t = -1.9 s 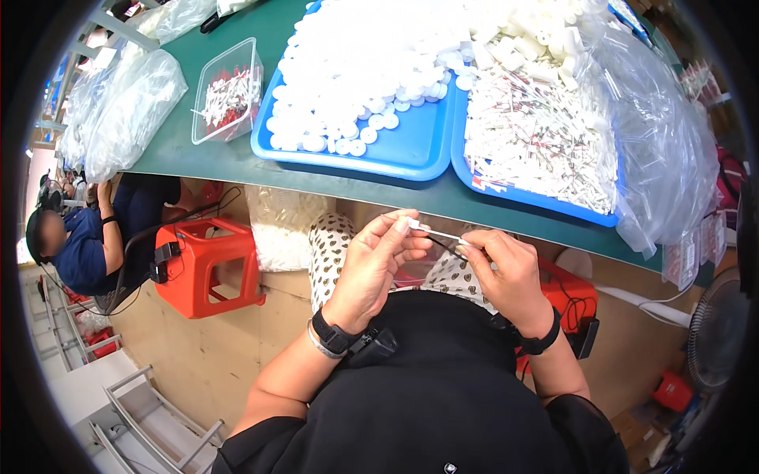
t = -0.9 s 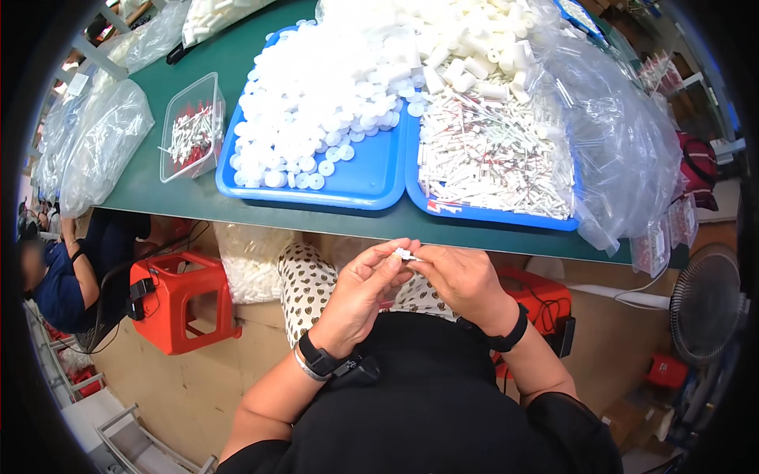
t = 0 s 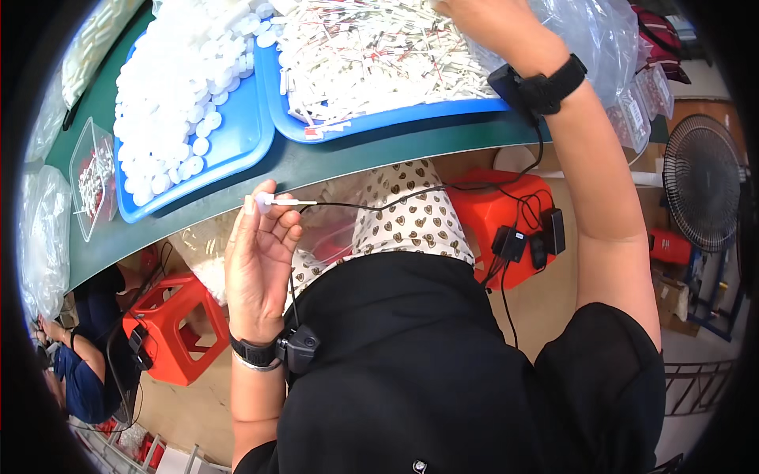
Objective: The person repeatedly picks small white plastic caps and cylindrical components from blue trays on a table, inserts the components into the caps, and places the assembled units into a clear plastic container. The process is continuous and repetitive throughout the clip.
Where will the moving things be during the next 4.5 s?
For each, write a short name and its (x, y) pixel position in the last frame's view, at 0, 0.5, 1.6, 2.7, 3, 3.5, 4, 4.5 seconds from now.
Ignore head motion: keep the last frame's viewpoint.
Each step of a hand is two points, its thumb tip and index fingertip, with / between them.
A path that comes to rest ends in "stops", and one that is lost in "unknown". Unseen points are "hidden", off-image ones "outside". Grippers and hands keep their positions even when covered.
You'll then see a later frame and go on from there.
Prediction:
white plastic cap with wired stem: (266, 201) (262, 204) (270, 242) (306, 229) (276, 221) (295, 214) (303, 195) (298, 203)
white foam cylinder: hidden hidden (313, 237) (324, 236) (304, 223) (322, 208) (329, 187) (322, 191)
clear plastic tube: hidden hidden hidden hidden hidden hidden (362, 178) (346, 187)
left hand: (245, 203)/(271, 184) (243, 206)/(271, 185) (247, 243)/(277, 220) (318, 240)/(308, 199) (283, 221)/(294, 208) (296, 196)/(323, 194) (319, 180)/(333, 176) (319, 190)/(322, 181)
right hand: (448, 1)/outside outside (312, 244)/(305, 241) (336, 230)/(336, 220) (505, 40)/(486, 22) (514, 40)/(493, 19) (387, 175)/(370, 153) (355, 200)/(345, 185)

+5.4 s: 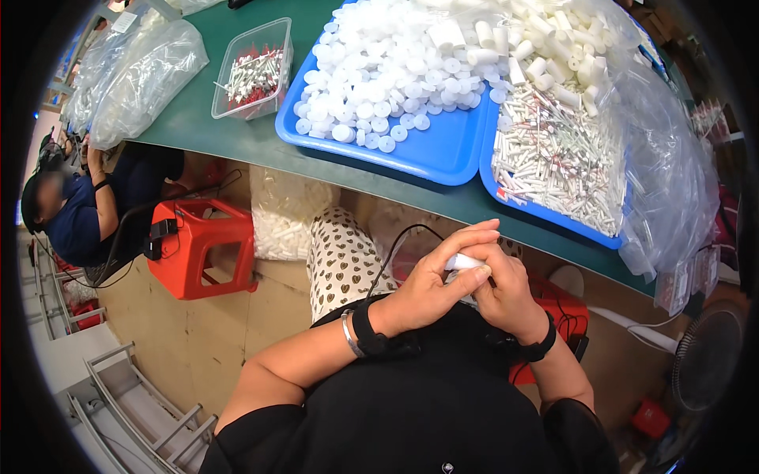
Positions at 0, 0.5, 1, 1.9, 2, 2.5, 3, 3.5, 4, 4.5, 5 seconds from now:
white plastic cap with wired stem: (451, 262) (446, 249) (441, 246) (433, 243) (432, 245) (429, 249) (433, 251) hidden hidden hidden hidden
white foam cylinder: (467, 263) (462, 250) (454, 250) (443, 254) (442, 256) (440, 254) (442, 261) hidden hidden hidden hidden
clear plastic tube: (474, 265) (469, 252) (460, 253) (448, 259) (447, 261) (445, 257) (446, 265) hidden hidden hidden hidden
left hand: (480, 269)/(494, 231) (447, 231)/(478, 217) (433, 225)/(468, 219) (414, 222)/(450, 227) (419, 224)/(453, 229) (425, 231)/(453, 231) (421, 234)/(455, 240) (358, 225)/(387, 228) (341, 227)/(357, 226) (345, 223)/(360, 222) (348, 224)/(363, 224)
right hand: (462, 271)/(464, 253) (457, 257)/(463, 238) (449, 261)/(456, 237) (452, 237)/(432, 262) (450, 240)/(433, 264) (436, 259)/(439, 252) (446, 246)/(432, 267) (462, 223)/(468, 214) (564, 328)/(573, 332) (525, 351)/(553, 339) (534, 359)/(555, 331)

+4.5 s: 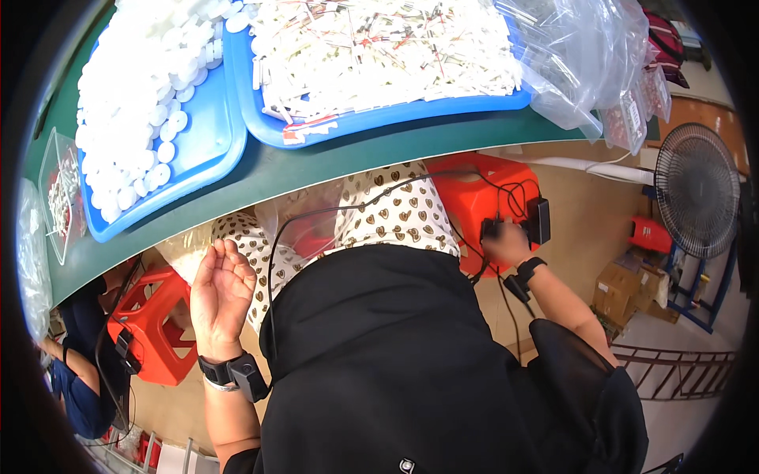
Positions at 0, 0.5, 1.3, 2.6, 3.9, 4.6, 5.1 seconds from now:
thin white stem with red wires: hidden hidden hidden (349, 52) (363, 70) (352, 69) (342, 68)
left hand: (208, 251)/(217, 242) (211, 250)/(220, 242) (220, 250)/(231, 244) (158, 82)/(135, 66) (109, 37)/(106, 41) (145, 34)/(139, 24) (182, 90)/(160, 51)
right hand: (485, 242)/(509, 216) (499, 246)/(506, 209) (491, 232)/(506, 200) (351, 68)/(369, 67) (354, 80)/(369, 79) (350, 78)/(363, 75) (347, 79)/(360, 77)

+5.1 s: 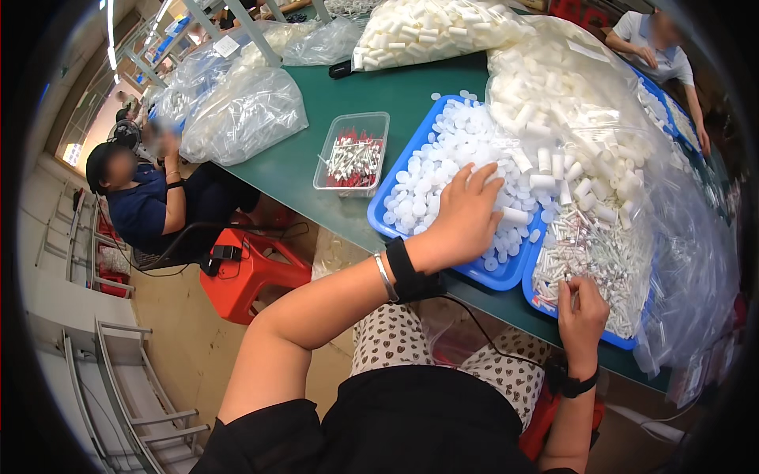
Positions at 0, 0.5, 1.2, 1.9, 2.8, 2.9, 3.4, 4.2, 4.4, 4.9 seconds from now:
round white plastic cap: hidden hidden (478, 324) (473, 326) (476, 332) (476, 332) (489, 337) (493, 320) (491, 324) (482, 302)
thin white stem with red wires: (567, 278) (573, 282) (505, 339) (494, 342) (502, 338) (502, 338) (495, 339) (502, 340) (498, 342) (499, 317)
left hand: (495, 216)/(499, 180) (480, 192)/(490, 172) (469, 311)/(489, 311) (467, 319)/(482, 314) (471, 323)/(485, 323) (472, 323)/(485, 323) (483, 331)/(497, 330) (484, 314)/(495, 317) (484, 315)/(495, 318) (472, 297)/(487, 291)
right hand: (565, 286)/(572, 290) (570, 287)/(578, 286) (512, 345)/(515, 341) (500, 349)/(505, 350) (507, 344)/(511, 346) (507, 345)/(512, 345) (497, 345)/(500, 344) (552, 290)/(555, 286) (551, 287)/(553, 286) (532, 334)/(536, 330)

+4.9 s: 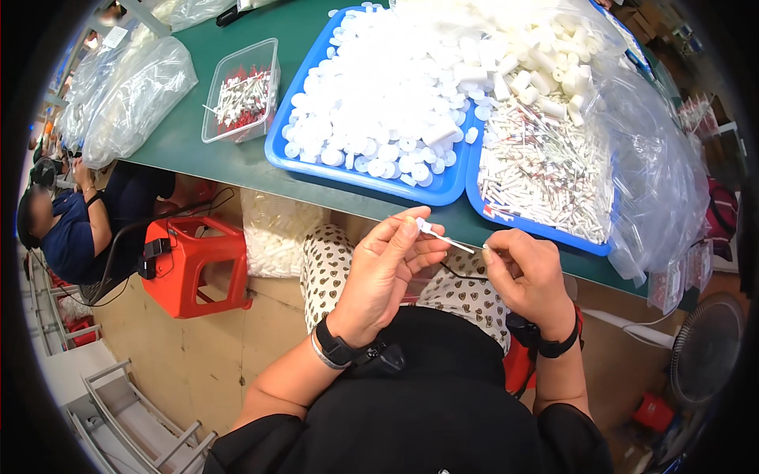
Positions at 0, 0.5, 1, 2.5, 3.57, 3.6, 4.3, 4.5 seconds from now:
round white plastic cap: (422, 225) (423, 223) (439, 235) (451, 236) (421, 252) (423, 252) (413, 245) (411, 248)
thin white stem with red wires: (447, 239) (449, 236) (450, 243) (476, 242) hidden hidden hidden hidden
white foam cylinder: hidden hidden hidden (473, 241) (444, 266) (446, 265) (443, 249) (443, 248)
left hand: (407, 222)/(425, 211) (408, 221)/(424, 208) (431, 237)/(446, 221) (447, 237)/(463, 221) (431, 245)/(444, 254) (432, 243)/(447, 252) (429, 233)/(441, 234) (430, 239)/(438, 236)
right hand: (492, 253)/(496, 247) (485, 253)/(488, 248) (467, 245)/(461, 253) (471, 244)/(482, 241) (612, 175)/(611, 166) (612, 174)/(610, 163) (466, 270)/(471, 247) (457, 272)/(463, 249)

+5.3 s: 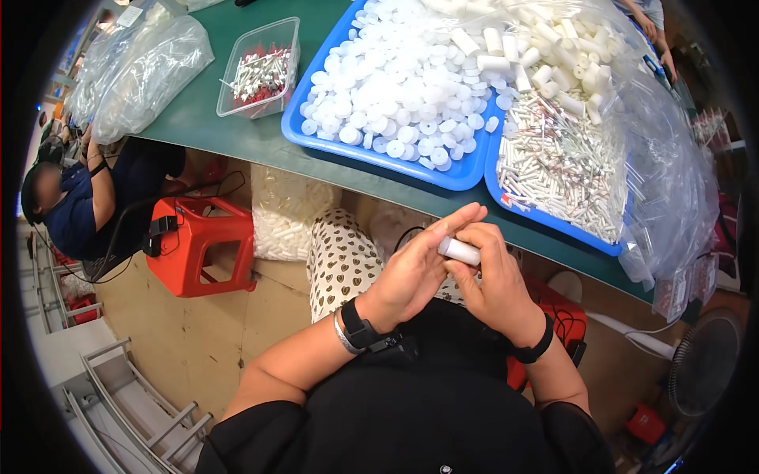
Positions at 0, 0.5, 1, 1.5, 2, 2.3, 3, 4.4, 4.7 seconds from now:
round white plastic cap: (444, 245) (432, 260) (432, 264) (435, 258) (436, 248) (437, 252) hidden hidden hidden
white foam cylinder: (463, 251) (446, 262) (447, 265) (444, 262) (447, 255) (447, 263) hidden hidden hidden
clear plastic tube: (470, 255) (452, 264) (453, 269) (449, 265) (452, 259) (452, 268) hidden hidden hidden
round white plastic cap: hidden hidden hidden hidden hidden hidden hidden (471, 189) (459, 221)
thin white stem with red wires: hidden hidden hidden hidden hidden hidden hidden (517, 210) (488, 235)
left hand: (446, 228)/(476, 211) (439, 243)/(462, 224) (437, 244)/(462, 228) (428, 238)/(460, 235) (425, 234)/(460, 234) (422, 228)/(457, 233) (428, 245)/(442, 253) (459, 172)/(460, 178) (443, 206)/(464, 203)
right hand: (454, 260)/(461, 238) (444, 265)/(448, 252) (441, 269)/(444, 255) (438, 266)/(442, 254) (440, 256)/(437, 252) (456, 245)/(436, 269) (460, 260)/(468, 244) (521, 223)/(528, 218) (500, 243)/(504, 240)

